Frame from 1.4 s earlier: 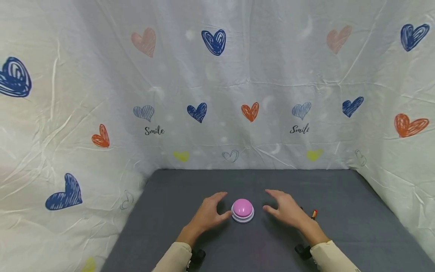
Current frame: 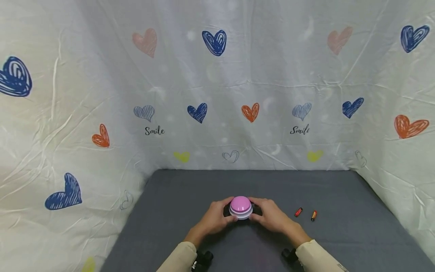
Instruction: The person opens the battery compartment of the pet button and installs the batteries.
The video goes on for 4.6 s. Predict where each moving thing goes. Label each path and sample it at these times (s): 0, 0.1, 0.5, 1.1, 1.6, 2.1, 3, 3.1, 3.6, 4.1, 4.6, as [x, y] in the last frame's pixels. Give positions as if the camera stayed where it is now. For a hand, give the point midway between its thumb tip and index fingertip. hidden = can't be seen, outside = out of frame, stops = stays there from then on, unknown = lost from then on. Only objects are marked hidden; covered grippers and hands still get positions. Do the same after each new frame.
pink and white pet button: [241, 208] [241, 206] [240, 197] [241, 184] [241, 186] [243, 193] [246, 205] [247, 207] [248, 212] stops
white battery compartment cover: hidden hidden hidden hidden hidden [243, 187] [246, 199] [246, 201] [248, 206] stops
left hand: [223, 204] [223, 203] [221, 196] [221, 185] [219, 182] [221, 185] [226, 201] [226, 203] [227, 207] stops
right hand: [234, 204] [234, 203] [235, 195] [237, 183] [236, 184] [238, 188] [243, 202] [243, 204] [243, 207] [244, 209] [238, 202]

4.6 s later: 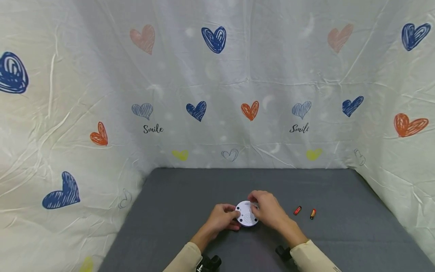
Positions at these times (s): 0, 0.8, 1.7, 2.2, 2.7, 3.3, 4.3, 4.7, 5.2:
white battery compartment cover: [247, 207] [246, 207] [245, 209] [245, 208] [244, 208] [253, 200] [310, 201] [325, 209] [328, 214]
right hand: [237, 202] [231, 204] [231, 206] [229, 204] [229, 203] [239, 194] [293, 196] [307, 202] [310, 207]

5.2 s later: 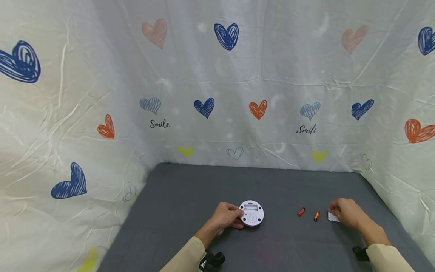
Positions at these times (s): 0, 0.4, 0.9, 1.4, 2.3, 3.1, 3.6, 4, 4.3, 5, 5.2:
orange and black battery: [301, 212] [301, 212] [301, 212] [301, 212] [298, 211] [293, 202] [282, 194] [274, 193] [267, 194] [254, 202] [252, 203]
right hand: [315, 209] [315, 210] [304, 198] [290, 201] [281, 210] [276, 201] [266, 193] [258, 191] [252, 193] [241, 201] [239, 203]

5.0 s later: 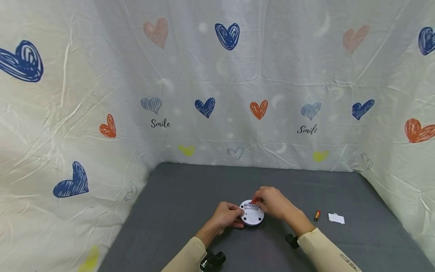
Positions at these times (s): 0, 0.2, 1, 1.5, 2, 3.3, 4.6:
right hand: [241, 201] [239, 202] [236, 204] [239, 200] [247, 197] [244, 203] [249, 196]

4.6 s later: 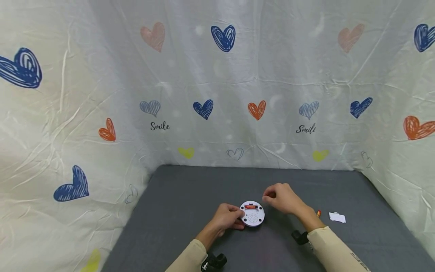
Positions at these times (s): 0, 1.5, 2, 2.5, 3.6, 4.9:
orange and black battery: [319, 215] [319, 215] [319, 215] [314, 216] [278, 198] [249, 208]
right hand: [249, 197] [288, 201] [299, 208] [297, 212] [263, 198] [234, 206]

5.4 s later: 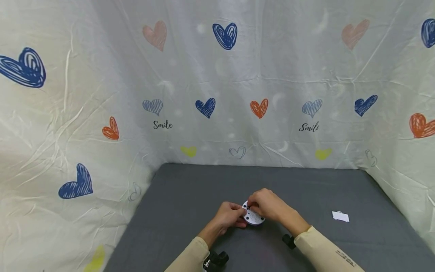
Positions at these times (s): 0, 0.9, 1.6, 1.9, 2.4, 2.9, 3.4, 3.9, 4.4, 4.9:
right hand: [236, 205] [241, 202] [239, 206] [240, 206] [249, 199] [279, 193] [306, 200] [318, 210] [321, 213] [320, 215]

